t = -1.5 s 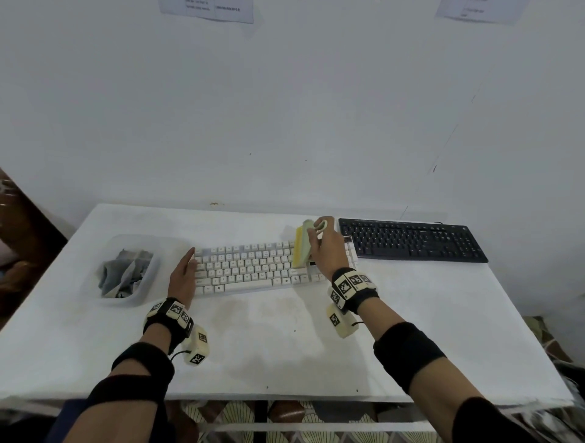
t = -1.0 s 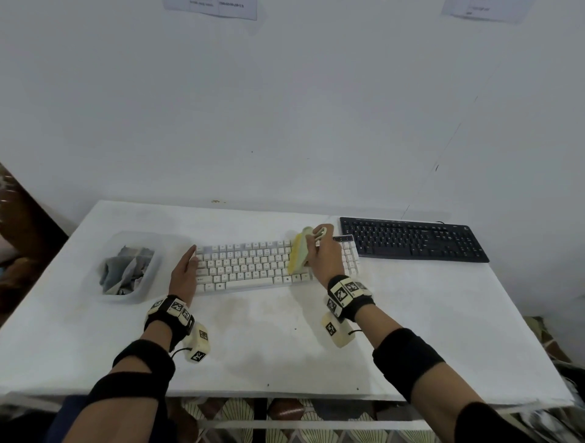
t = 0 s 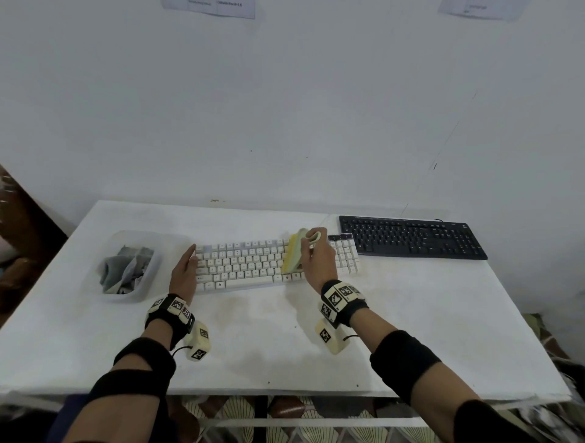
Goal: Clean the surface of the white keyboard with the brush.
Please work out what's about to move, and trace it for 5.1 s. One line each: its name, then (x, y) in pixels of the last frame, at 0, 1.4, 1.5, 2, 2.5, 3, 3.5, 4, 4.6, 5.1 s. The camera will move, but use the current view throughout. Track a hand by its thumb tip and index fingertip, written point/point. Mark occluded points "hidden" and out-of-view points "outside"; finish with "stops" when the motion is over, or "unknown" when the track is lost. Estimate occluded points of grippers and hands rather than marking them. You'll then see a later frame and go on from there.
green hand brush with yellow bristles: (295, 250) (290, 252) (284, 263) (277, 268) (279, 263) (279, 260) (275, 258) (269, 269) (266, 254) (265, 255)
right hand: (305, 239)/(307, 240) (300, 243)/(299, 245) (294, 252)/(292, 253) (285, 252)/(285, 252) (290, 245)/(290, 246) (291, 243)/(289, 243) (283, 242)/(283, 241) (277, 250)/(277, 251) (276, 241)/(275, 240) (277, 239)/(277, 239)

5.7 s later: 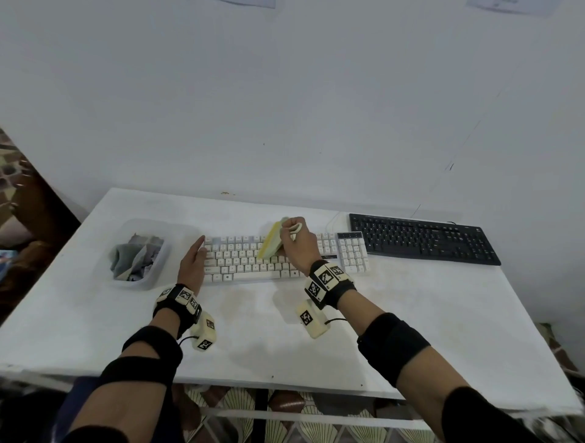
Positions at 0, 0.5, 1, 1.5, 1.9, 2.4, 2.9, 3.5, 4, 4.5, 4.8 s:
green hand brush with yellow bristles: (273, 239) (272, 241) (268, 238) (263, 239) (261, 238) (257, 240) (252, 237) (238, 256) (236, 260) (229, 263) (229, 250)
right hand: (282, 230)/(284, 229) (283, 229)/(286, 228) (277, 229)/(279, 228) (271, 232)/(273, 231) (269, 230)/(271, 229) (267, 231)/(268, 229) (262, 227)/(263, 226) (244, 244)/(246, 242) (244, 244)/(245, 245) (236, 249)/(235, 247) (237, 238)/(239, 237)

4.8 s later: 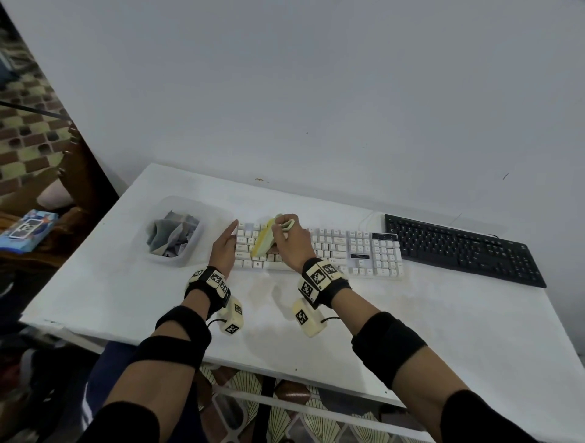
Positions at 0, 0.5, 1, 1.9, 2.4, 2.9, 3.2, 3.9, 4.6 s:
green hand brush with yellow bristles: (265, 237) (259, 243) (259, 241) (253, 237) (248, 243) (248, 247) (243, 230) (238, 235) (274, 234)
left hand: (233, 241)/(242, 222) (234, 238)/(240, 223) (221, 228)/(237, 225) (214, 227)/(238, 226) (214, 227)/(237, 226) (213, 227)/(236, 226) (214, 227)/(238, 226) (213, 227)/(240, 226) (235, 234)/(240, 227)
right hand: (274, 227)/(275, 226) (271, 231)/(272, 231) (269, 230)/(270, 229) (262, 227)/(263, 226) (257, 229)/(256, 229) (256, 230)/(255, 229) (249, 218)/(251, 218) (237, 218)/(242, 223) (283, 224)/(281, 226)

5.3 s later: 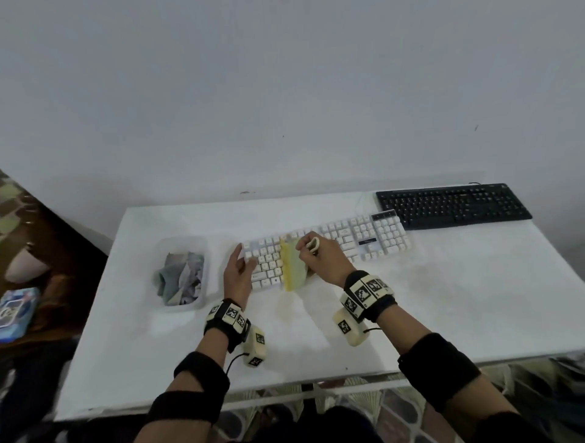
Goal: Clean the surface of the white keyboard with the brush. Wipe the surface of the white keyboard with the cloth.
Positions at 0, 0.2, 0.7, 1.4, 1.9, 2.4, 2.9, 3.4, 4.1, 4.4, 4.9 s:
green hand brush with yellow bristles: (293, 263) (304, 246) (305, 250) (292, 261) (252, 257) (202, 234) (185, 257) stops
grey cloth: (180, 278) (180, 278) (180, 278) (180, 278) (190, 268) (143, 254) (137, 267) (209, 245) (293, 241) (292, 243) (288, 249)
white keyboard: (325, 249) (328, 248) (333, 267) (330, 277) stops
left hand: (255, 261)/(243, 247) (255, 253)/(245, 239) (245, 256)/(242, 244) (234, 266)/(238, 261) (193, 286)/(190, 260) (139, 262)/(134, 254) (134, 277)/(128, 263) (199, 257)/(189, 234) (282, 246)/(294, 246) (271, 239)/(271, 231) (278, 236)/(276, 227)
right hand: (305, 250)/(302, 250) (314, 230)/(313, 234) (312, 231)/(311, 235) (303, 244)/(299, 246) (253, 231)/(261, 238) (208, 249)/(199, 248) (184, 288)/(178, 286) (211, 236)/(214, 245) (288, 222)/(283, 240) (294, 234)/(294, 241) (299, 241)/(300, 237)

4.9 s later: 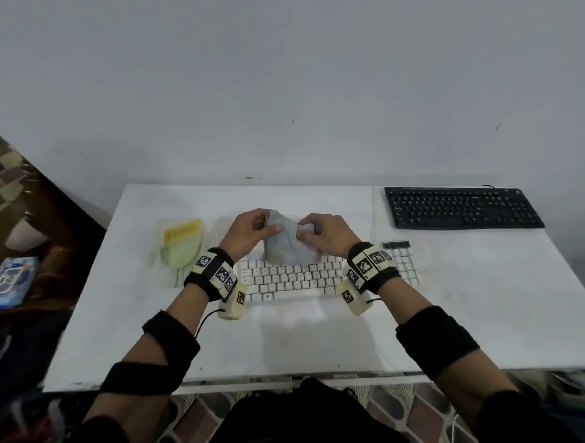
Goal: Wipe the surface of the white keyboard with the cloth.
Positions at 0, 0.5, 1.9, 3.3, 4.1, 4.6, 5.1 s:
grey cloth: (288, 240) (288, 225) (260, 242) (305, 215) (314, 220) (313, 221) (362, 216)
white keyboard: (327, 273) (327, 273) (335, 268) (324, 244) stops
left hand: (279, 225)/(278, 216) (248, 256)/(239, 236) (259, 303)/(251, 242) (250, 287)/(241, 228) (245, 286)/(241, 229) stops
right hand: (300, 233)/(301, 228) (288, 216)/(293, 217) (259, 246)/(258, 246) (305, 215)/(303, 218) (321, 217)/(324, 217) (322, 220)/(320, 218) (364, 214)/(365, 212)

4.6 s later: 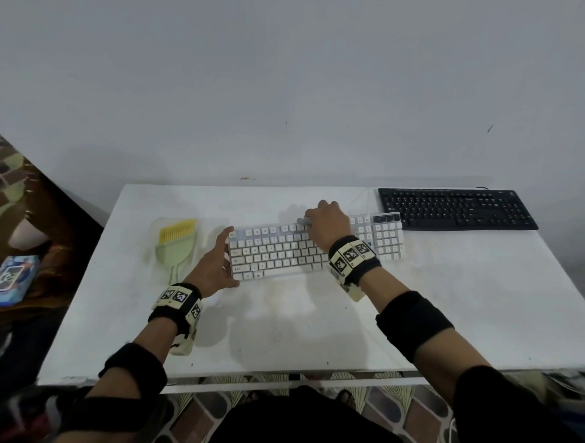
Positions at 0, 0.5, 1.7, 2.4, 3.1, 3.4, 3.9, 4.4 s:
grey cloth: (304, 221) (353, 216) (300, 224) (245, 237) (229, 243) (274, 235) (286, 231) (301, 230)
right hand: (314, 220)/(313, 218) (356, 214)/(357, 213) (292, 231)/(290, 222) (253, 239)/(248, 230) (233, 240)/(232, 234) (285, 238)/(280, 231) (289, 231)/(292, 229) (295, 229)/(305, 228)

